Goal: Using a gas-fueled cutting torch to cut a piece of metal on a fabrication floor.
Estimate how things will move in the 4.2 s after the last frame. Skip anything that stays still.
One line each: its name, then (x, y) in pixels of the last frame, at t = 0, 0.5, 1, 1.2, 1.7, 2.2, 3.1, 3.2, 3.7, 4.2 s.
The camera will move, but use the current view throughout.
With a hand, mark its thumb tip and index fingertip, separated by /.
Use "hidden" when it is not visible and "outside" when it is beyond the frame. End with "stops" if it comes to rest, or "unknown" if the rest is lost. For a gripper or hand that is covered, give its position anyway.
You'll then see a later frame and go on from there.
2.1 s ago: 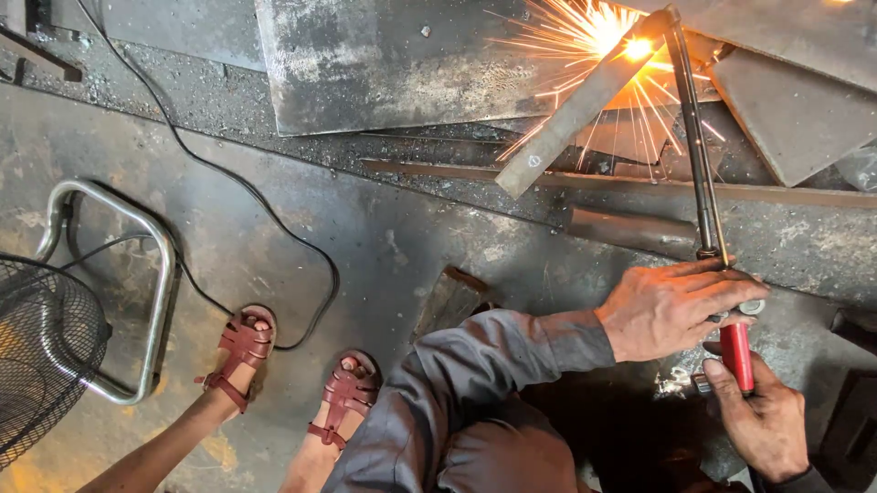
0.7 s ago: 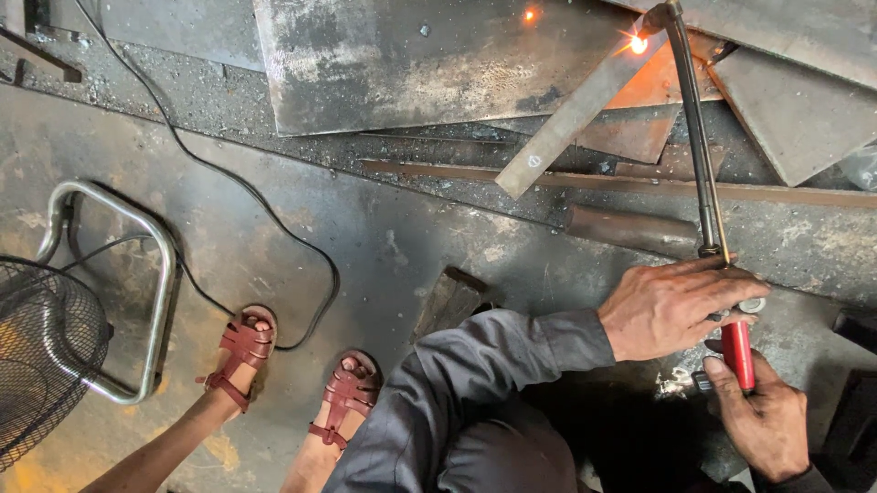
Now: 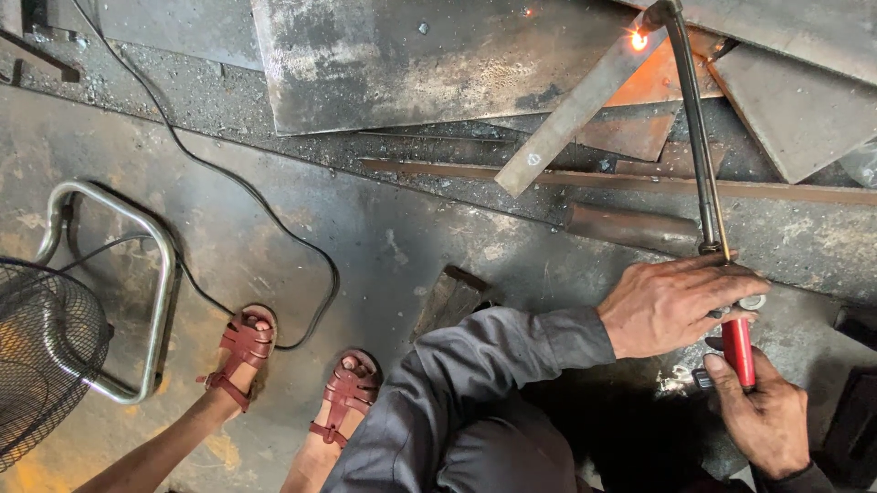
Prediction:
left hand: (741, 326)/(758, 286) (719, 320)/(766, 291) (743, 334)/(763, 297) (745, 338)/(764, 301) (741, 337)/(761, 302) (742, 335)/(761, 297) (748, 341)/(763, 296) stops

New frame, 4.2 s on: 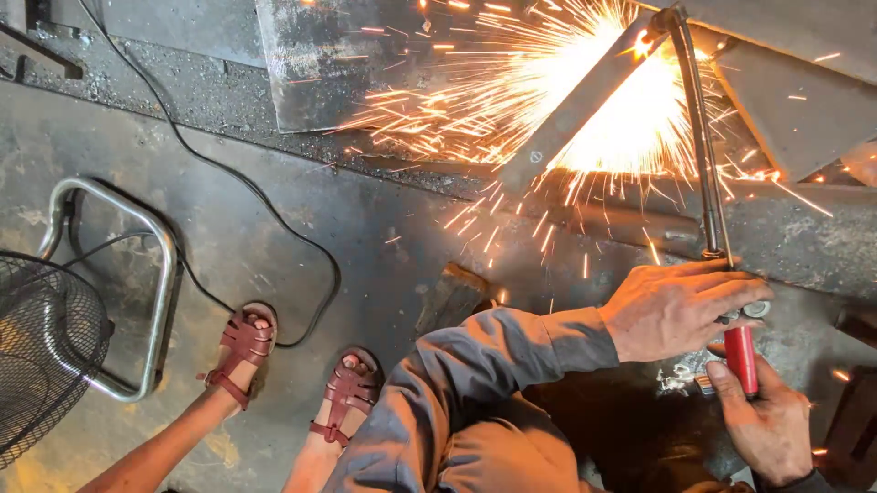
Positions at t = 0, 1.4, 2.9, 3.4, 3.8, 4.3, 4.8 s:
gas cutting torch with red handle: (713, 214) (709, 210) (763, 185) (760, 189) (747, 189) (724, 202) (733, 194)
left hand: (748, 334)/(765, 291) (743, 324)/(757, 286) (759, 343)/(831, 315) (760, 347)/(830, 323) (763, 339)/(811, 305) (759, 333)/(789, 291) (747, 336)/(802, 305)
right hand: (714, 369)/(725, 350) (709, 364)/(722, 354) (737, 362)/(747, 352) (735, 364)/(745, 353) (730, 362)/(737, 351) (715, 360)/(725, 347) (723, 361)/(730, 349)

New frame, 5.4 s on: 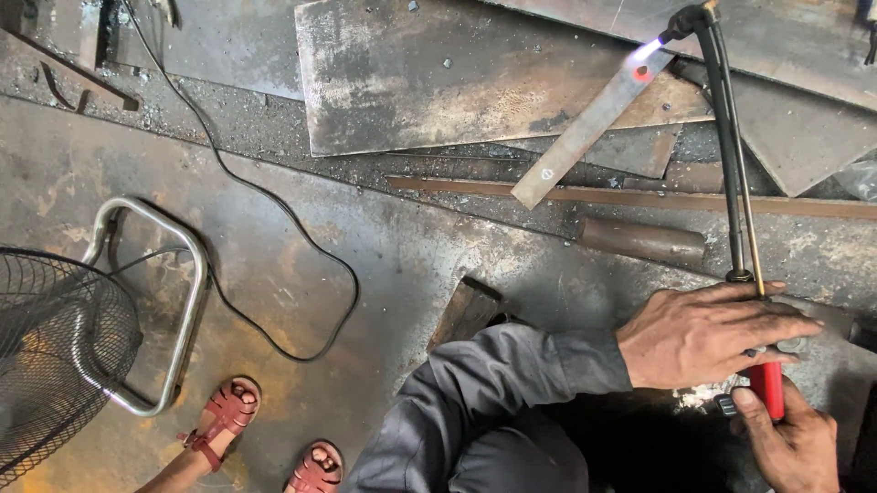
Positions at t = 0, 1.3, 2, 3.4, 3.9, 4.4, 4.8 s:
gas cutting torch with red handle: (740, 226) (650, 277) stops
left hand: (771, 365)/(809, 326) (709, 393)/(723, 358) stops
right hand: (740, 394)/(747, 384) (720, 434)/(728, 406) (714, 430)/(724, 403) stops

